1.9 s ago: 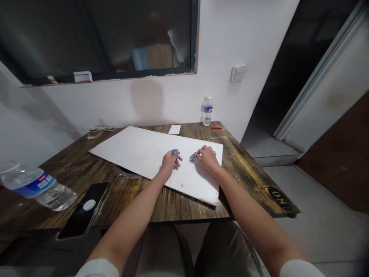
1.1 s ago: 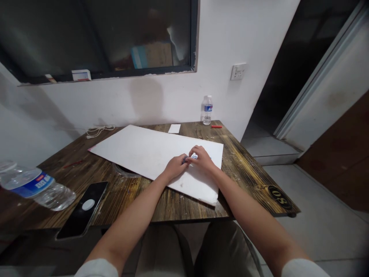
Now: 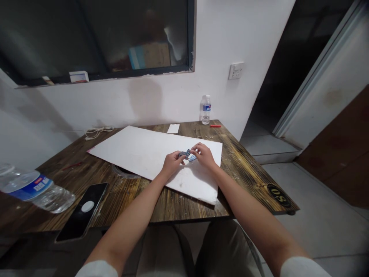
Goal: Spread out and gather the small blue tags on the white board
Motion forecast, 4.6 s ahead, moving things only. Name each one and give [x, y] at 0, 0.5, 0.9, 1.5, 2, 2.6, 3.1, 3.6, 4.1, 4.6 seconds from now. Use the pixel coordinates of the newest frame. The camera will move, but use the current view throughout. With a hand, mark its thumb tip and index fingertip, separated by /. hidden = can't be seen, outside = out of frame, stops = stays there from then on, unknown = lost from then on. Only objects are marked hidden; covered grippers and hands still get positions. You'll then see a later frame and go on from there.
left hand: [186, 156]/[186, 158] [186, 155]/[185, 157] [183, 153]/[181, 156] [185, 156]/[182, 160] [182, 153]/[182, 155] [188, 159]/[188, 160] [187, 157]/[186, 158] [187, 155]/[186, 157] [181, 152]/[180, 153] [182, 152]/[181, 154]
right hand: [190, 150]/[191, 153] [193, 149]/[194, 152] [196, 154]/[196, 157] [188, 153]/[190, 155] [191, 154]/[193, 152] [188, 156]/[190, 157] [188, 154]/[190, 154] [190, 153]/[193, 155] [193, 157]/[194, 155] [196, 159]/[191, 160]

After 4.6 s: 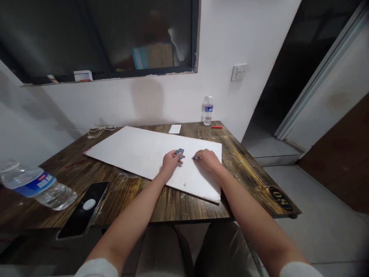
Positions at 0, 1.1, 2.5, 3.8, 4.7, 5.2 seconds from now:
bunch of small blue tags: [181, 153] [188, 156] [188, 154] [187, 159] stops
left hand: [184, 152]/[182, 154] [190, 157]/[189, 159] [185, 155]/[184, 157] [189, 159]/[186, 161] [189, 161]/[187, 162] [190, 158]/[189, 160]
right hand: [197, 159]/[193, 160] [190, 154]/[192, 156] [194, 151]/[193, 152] [190, 156]/[190, 156] [189, 157]/[190, 157] [190, 154]/[192, 155]

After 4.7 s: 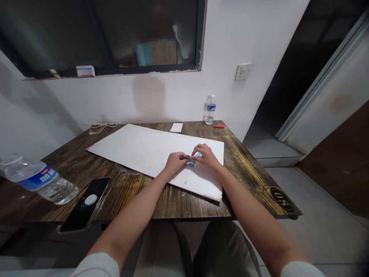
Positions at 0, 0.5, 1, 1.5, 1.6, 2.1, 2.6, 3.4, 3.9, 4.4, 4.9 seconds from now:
left hand: [191, 159]/[188, 161] [192, 156]/[191, 158] [191, 155]/[192, 158] [187, 151]/[187, 153] [187, 151]/[186, 153] [190, 155]/[187, 158] [189, 153]/[187, 156] [187, 152]/[185, 154] [190, 156]/[186, 159] [190, 155]/[188, 155] [190, 156]/[188, 155]

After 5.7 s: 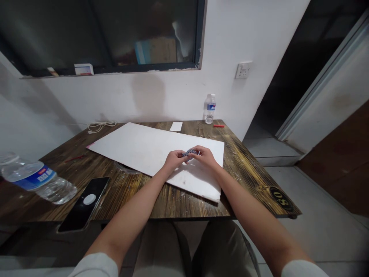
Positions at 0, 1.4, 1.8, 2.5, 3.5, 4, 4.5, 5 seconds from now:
bunch of small blue tags: [190, 153] [188, 157] [190, 161] [188, 157] [190, 159] [189, 160] stops
left hand: [192, 157]/[189, 157] [188, 154]/[183, 154] [192, 159]/[187, 158] [187, 152]/[184, 152] [190, 155]/[189, 153] [185, 154]/[186, 152] stops
right hand: [189, 154]/[189, 153] [190, 168]/[190, 164] [191, 155]/[192, 152] [193, 161]/[196, 165] [190, 152]/[192, 155] [189, 158]/[191, 158] [190, 170]/[190, 162] [191, 164]/[189, 159]

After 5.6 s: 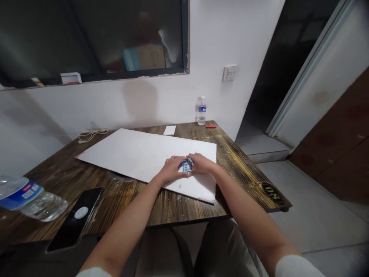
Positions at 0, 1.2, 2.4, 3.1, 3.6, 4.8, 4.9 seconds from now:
bunch of small blue tags: [186, 165] [185, 168] [182, 165] [182, 163] [181, 156] stops
left hand: [189, 176]/[188, 159] [181, 174]/[185, 161] [174, 160]/[178, 153] [181, 167]/[184, 162] [179, 159]/[179, 148] [176, 157]/[177, 150] [174, 156]/[175, 146]
right hand: [190, 175]/[187, 160] [199, 176]/[193, 165] [189, 155]/[183, 153] [185, 166]/[183, 162] [183, 151]/[182, 149] [179, 154]/[178, 152] [181, 149]/[180, 148]

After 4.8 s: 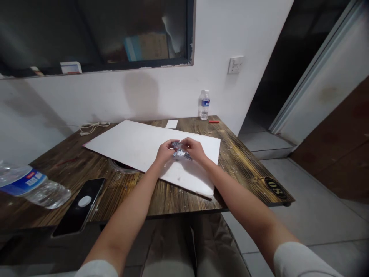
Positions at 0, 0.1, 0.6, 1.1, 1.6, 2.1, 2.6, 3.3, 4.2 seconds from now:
left hand: [177, 150]/[179, 142] [176, 148]/[177, 139] [178, 158]/[179, 149] [178, 156]/[181, 151] [172, 143]/[173, 138] [177, 158]/[179, 154] [175, 142]/[176, 141] [178, 160]/[178, 151] [180, 161]/[179, 149]
right hand: [181, 147]/[180, 145] [183, 142]/[182, 140] [180, 163]/[177, 149] [181, 157]/[178, 152] [187, 138]/[186, 138] [181, 161]/[178, 153] [183, 141]/[183, 140] [184, 160]/[182, 150] [184, 158]/[186, 145]

